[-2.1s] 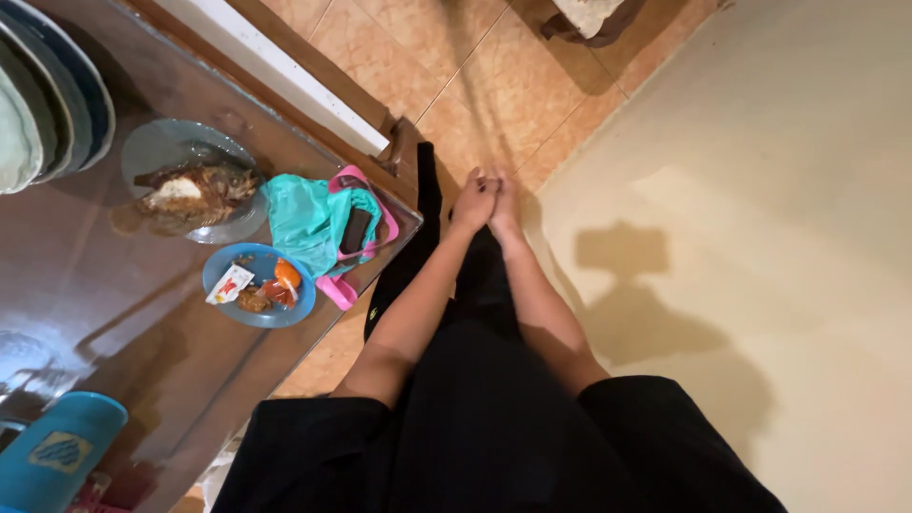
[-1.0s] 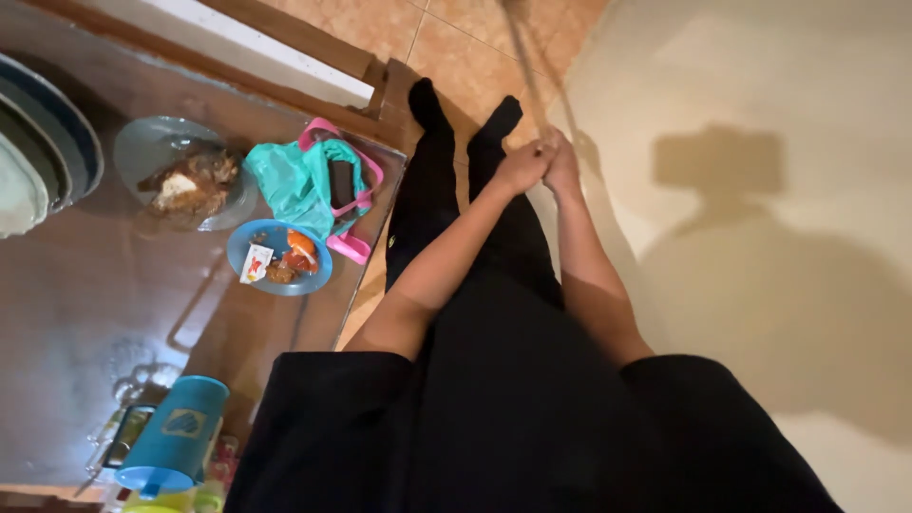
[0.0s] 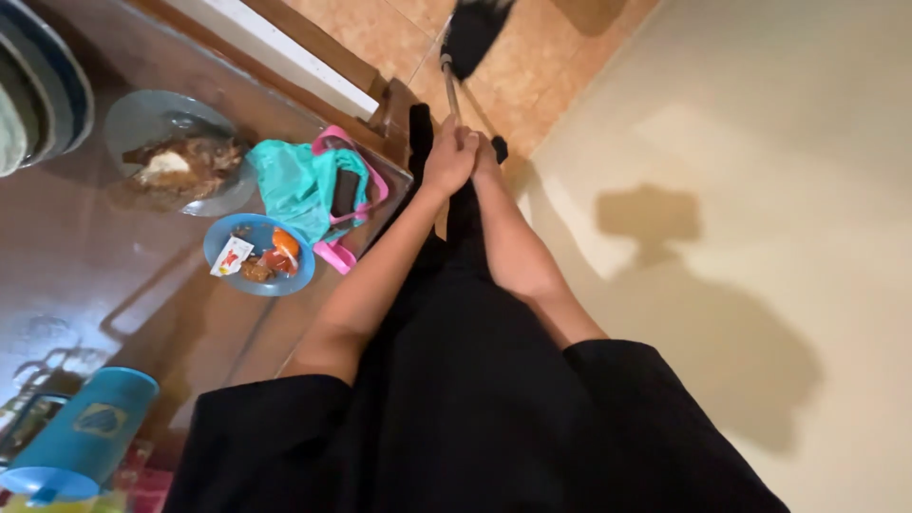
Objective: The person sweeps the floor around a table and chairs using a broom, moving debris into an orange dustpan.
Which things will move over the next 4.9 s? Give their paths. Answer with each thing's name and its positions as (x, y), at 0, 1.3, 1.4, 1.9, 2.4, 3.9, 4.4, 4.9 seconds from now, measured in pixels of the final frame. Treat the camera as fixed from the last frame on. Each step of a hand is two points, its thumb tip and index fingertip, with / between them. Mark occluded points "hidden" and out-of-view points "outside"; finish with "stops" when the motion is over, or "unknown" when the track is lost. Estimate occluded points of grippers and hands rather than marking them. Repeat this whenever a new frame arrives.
black-bristled broom with wooden handle: (450, 88) (415, 44) (408, 45) outside outside outside outside outside
left hand: (473, 138)/(451, 116) outside outside outside outside outside outside outside
right hand: (456, 131)/(451, 131) outside outside outside outside outside outside outside

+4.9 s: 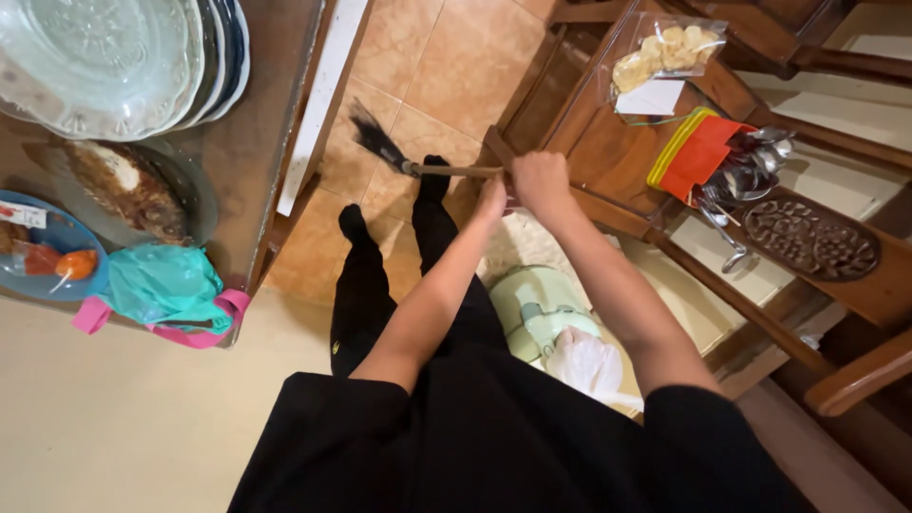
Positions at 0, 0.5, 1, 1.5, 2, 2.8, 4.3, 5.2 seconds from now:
black-bristled broom with wooden handle: (442, 170) (504, 46) (455, 143) (438, 209) (476, 181) (455, 120) outside outside
left hand: (506, 163)/(517, 178) (528, 155)/(522, 142) (492, 213)/(483, 196) (436, 280)/(432, 272) (424, 264)/(418, 243) (415, 189)/(406, 179) (484, 48)/(464, 22) outside
right hand: (518, 179)/(526, 179) (581, 90)/(582, 85) (473, 240)/(483, 217) (421, 270)/(421, 263) (444, 229)/(466, 216) (432, 155)/(430, 148) (458, 26)/(453, 36) outside

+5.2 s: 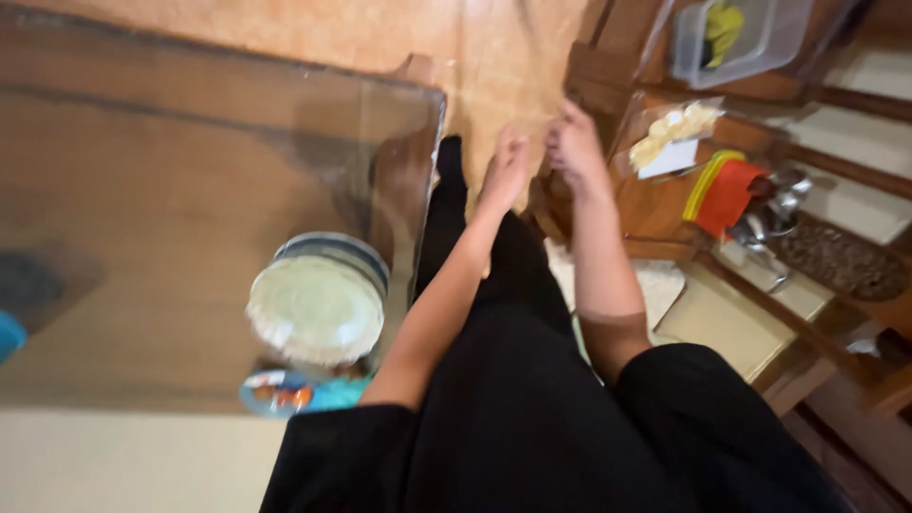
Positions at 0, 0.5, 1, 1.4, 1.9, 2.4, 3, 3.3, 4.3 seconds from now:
black-bristled broom with wooden handle: (534, 43) (592, 57) (534, 10) (594, 46) (593, 28) (495, 10) (527, 80) (433, 17) (390, 33)
left hand: (522, 142)/(510, 126) (549, 154)/(544, 138) (533, 104)/(519, 97) (559, 118)/(536, 110) (548, 127)/(526, 115) (502, 117)/(483, 113) (514, 143)/(492, 138) (504, 125)/(473, 108) (510, 4)/(484, 18)
right hand: (552, 126)/(548, 98) (567, 126)/(569, 121) (556, 81)/(556, 62) (573, 106)/(546, 116) (553, 111)/(565, 93) (519, 79)/(521, 49) (510, 154)/(521, 145) (495, 98)/(490, 81) (493, 14)/(487, 10)

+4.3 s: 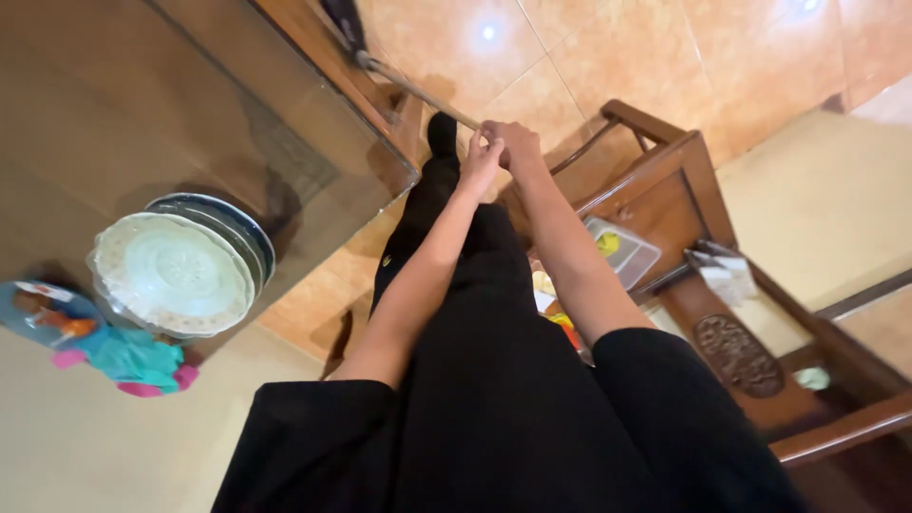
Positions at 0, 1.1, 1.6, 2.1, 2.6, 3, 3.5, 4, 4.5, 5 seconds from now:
black-bristled broom with wooden handle: (406, 86) (465, 76) outside (702, 73) (760, 144) (678, 28) (759, 116) (727, 147) outside (842, 37)
left hand: (502, 137)/(479, 126) (578, 104)/(540, 104) (596, 118)/(577, 104) (694, 157)/(677, 135) (694, 149)/(674, 133) (703, 81)/(672, 75) (755, 161)/(734, 134) (728, 174)/(707, 153) (715, 110)/(681, 85) (749, 85)/(728, 67)
right hand: (487, 138)/(485, 130) (557, 117)/(557, 111) (690, 37)/(692, 36) (694, 140)/(693, 134) (723, 162)/(719, 168) (657, 90)/(657, 91) (724, 159)/(739, 157) (695, 176)/(695, 178) (675, 100)/(678, 86) (756, 73)/(758, 95)

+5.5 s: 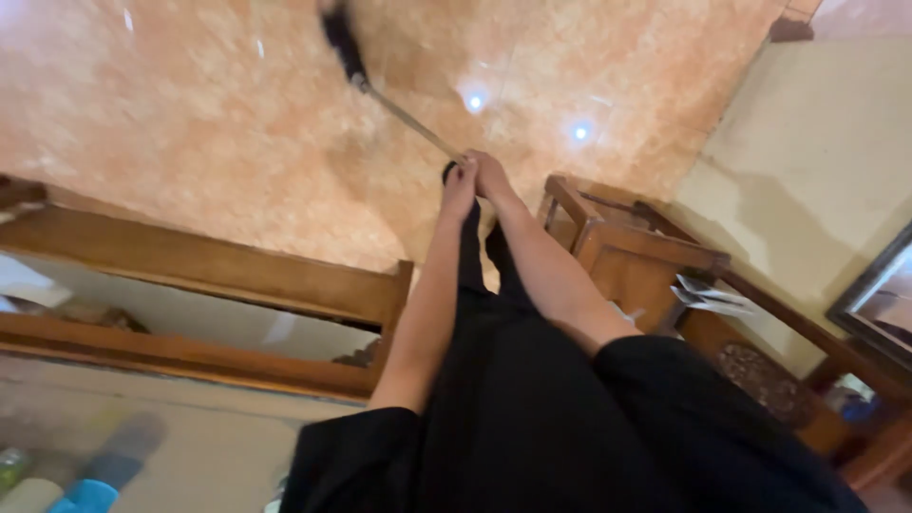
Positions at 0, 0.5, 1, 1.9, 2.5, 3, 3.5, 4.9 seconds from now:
black-bristled broom with wooden handle: (403, 115) (608, 36) (818, 34) outside outside outside outside outside
left hand: (472, 160)/(469, 164) (612, 128)/(587, 118) (737, 85)/(711, 67) (659, 14)/(626, 17) (527, 6)/(537, 25) outside outside outside
right hand: (460, 168)/(464, 165) (599, 130)/(608, 135) (777, 105)/(789, 103) (648, 13)/(645, 1) (527, 2)/(522, 20) outside outside outside

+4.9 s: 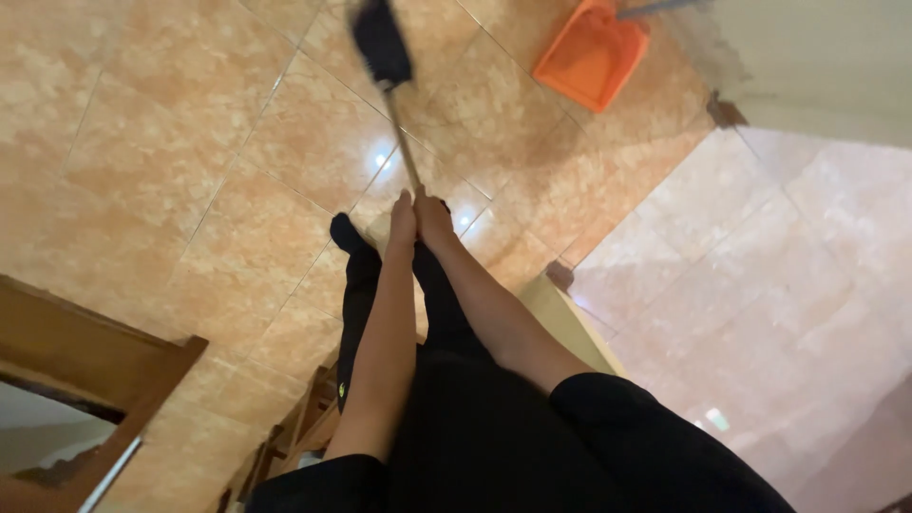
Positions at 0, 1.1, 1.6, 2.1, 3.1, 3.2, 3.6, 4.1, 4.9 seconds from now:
black-bristled broom with wooden handle: (399, 131) (507, 15) (301, 35) outside outside outside (335, 17) outside (295, 122)
left hand: (407, 187)/(422, 191) (483, 122)/(476, 113) (402, 95)/(398, 92) (488, 62)/(476, 50) (479, 7)/(458, 14) outside/(464, 1) (397, 52)/(392, 46) (390, 18)/(370, 6) (365, 114)/(372, 114)
right hand: (415, 195)/(419, 190) (504, 87)/(512, 60) (398, 104)/(392, 103) (517, 11)/outside outside outside (399, 48)/(399, 39) (413, 4)/outside (363, 118)/(365, 116)

